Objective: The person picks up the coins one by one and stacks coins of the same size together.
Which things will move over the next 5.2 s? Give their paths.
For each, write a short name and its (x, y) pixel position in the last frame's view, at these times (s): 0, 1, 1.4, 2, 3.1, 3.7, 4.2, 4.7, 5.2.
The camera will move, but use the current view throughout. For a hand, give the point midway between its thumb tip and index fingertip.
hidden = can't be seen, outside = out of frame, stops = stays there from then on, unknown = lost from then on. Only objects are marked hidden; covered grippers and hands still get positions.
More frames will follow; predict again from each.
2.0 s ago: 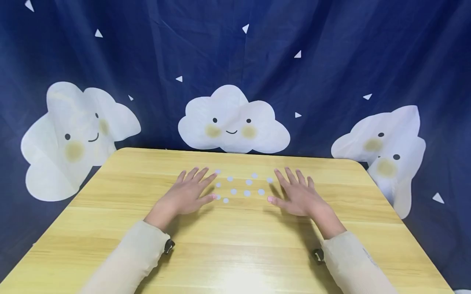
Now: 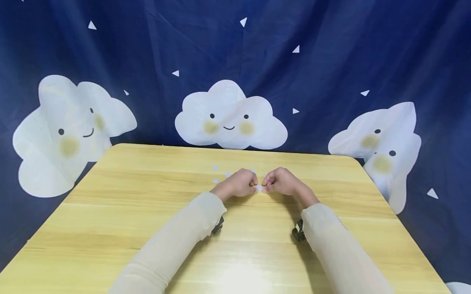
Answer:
silver coin: (259, 189) (258, 190) (258, 195) (259, 200) (259, 212) stops
left hand: (255, 189) (255, 192) (255, 197) (256, 203) (256, 214) (254, 214) (239, 191) (243, 190) (244, 191)
right hand: (263, 189) (260, 192) (260, 197) (261, 203) (262, 215) stops

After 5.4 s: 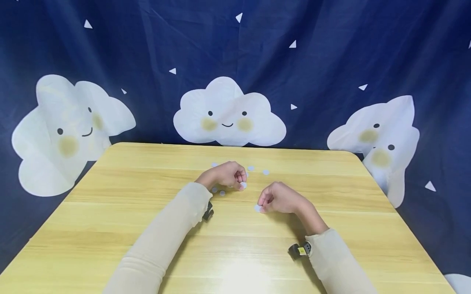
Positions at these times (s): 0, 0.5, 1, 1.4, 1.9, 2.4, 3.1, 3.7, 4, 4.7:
silver coin: (243, 185) (246, 185) (247, 182) (249, 186) (251, 199) (255, 206) stops
left hand: (242, 186) (244, 184) (244, 182) (246, 185) (247, 200) (250, 207) (251, 206) (252, 210) stops

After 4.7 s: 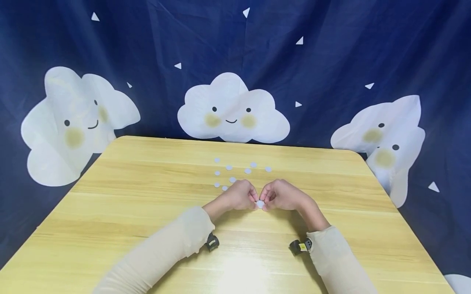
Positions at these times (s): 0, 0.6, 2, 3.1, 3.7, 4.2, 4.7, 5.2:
silver coin: (268, 169) (268, 169) (268, 169) (268, 169) (267, 170) (265, 173) (264, 180) (266, 187)
right hand: (263, 207) (263, 207) (268, 188) (267, 171) (267, 171) (267, 173) (266, 180) (267, 187)

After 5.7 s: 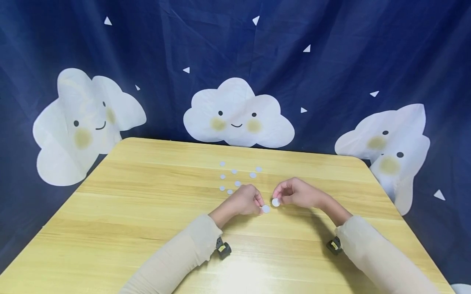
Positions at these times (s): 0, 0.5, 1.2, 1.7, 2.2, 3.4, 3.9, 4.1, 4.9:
silver coin: (275, 202) (273, 209) (268, 209) stops
right hand: (276, 202) (273, 208) (268, 209) (268, 208) (268, 208) stops

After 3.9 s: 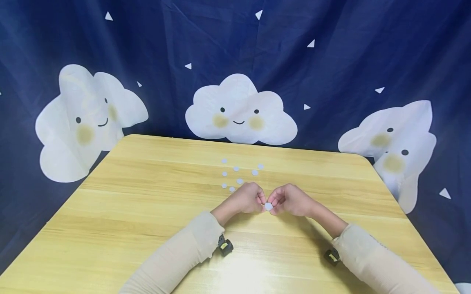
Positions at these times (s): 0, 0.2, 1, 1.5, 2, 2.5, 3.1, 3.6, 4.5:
left hand: (263, 210) (263, 210) (263, 210) (263, 210) (263, 210) (256, 195) (251, 174) stops

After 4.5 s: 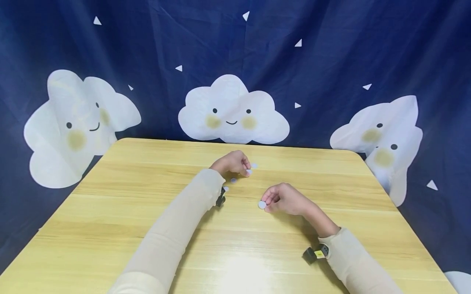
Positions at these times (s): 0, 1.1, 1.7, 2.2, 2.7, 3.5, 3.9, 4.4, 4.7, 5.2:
silver coin: (248, 171) (251, 171) (250, 178) (252, 187) (254, 195) (261, 205) stops
left hand: (248, 173) (249, 171) (248, 177) (251, 187) (253, 195) (257, 206) (258, 205) (259, 205) (259, 205) (255, 207)

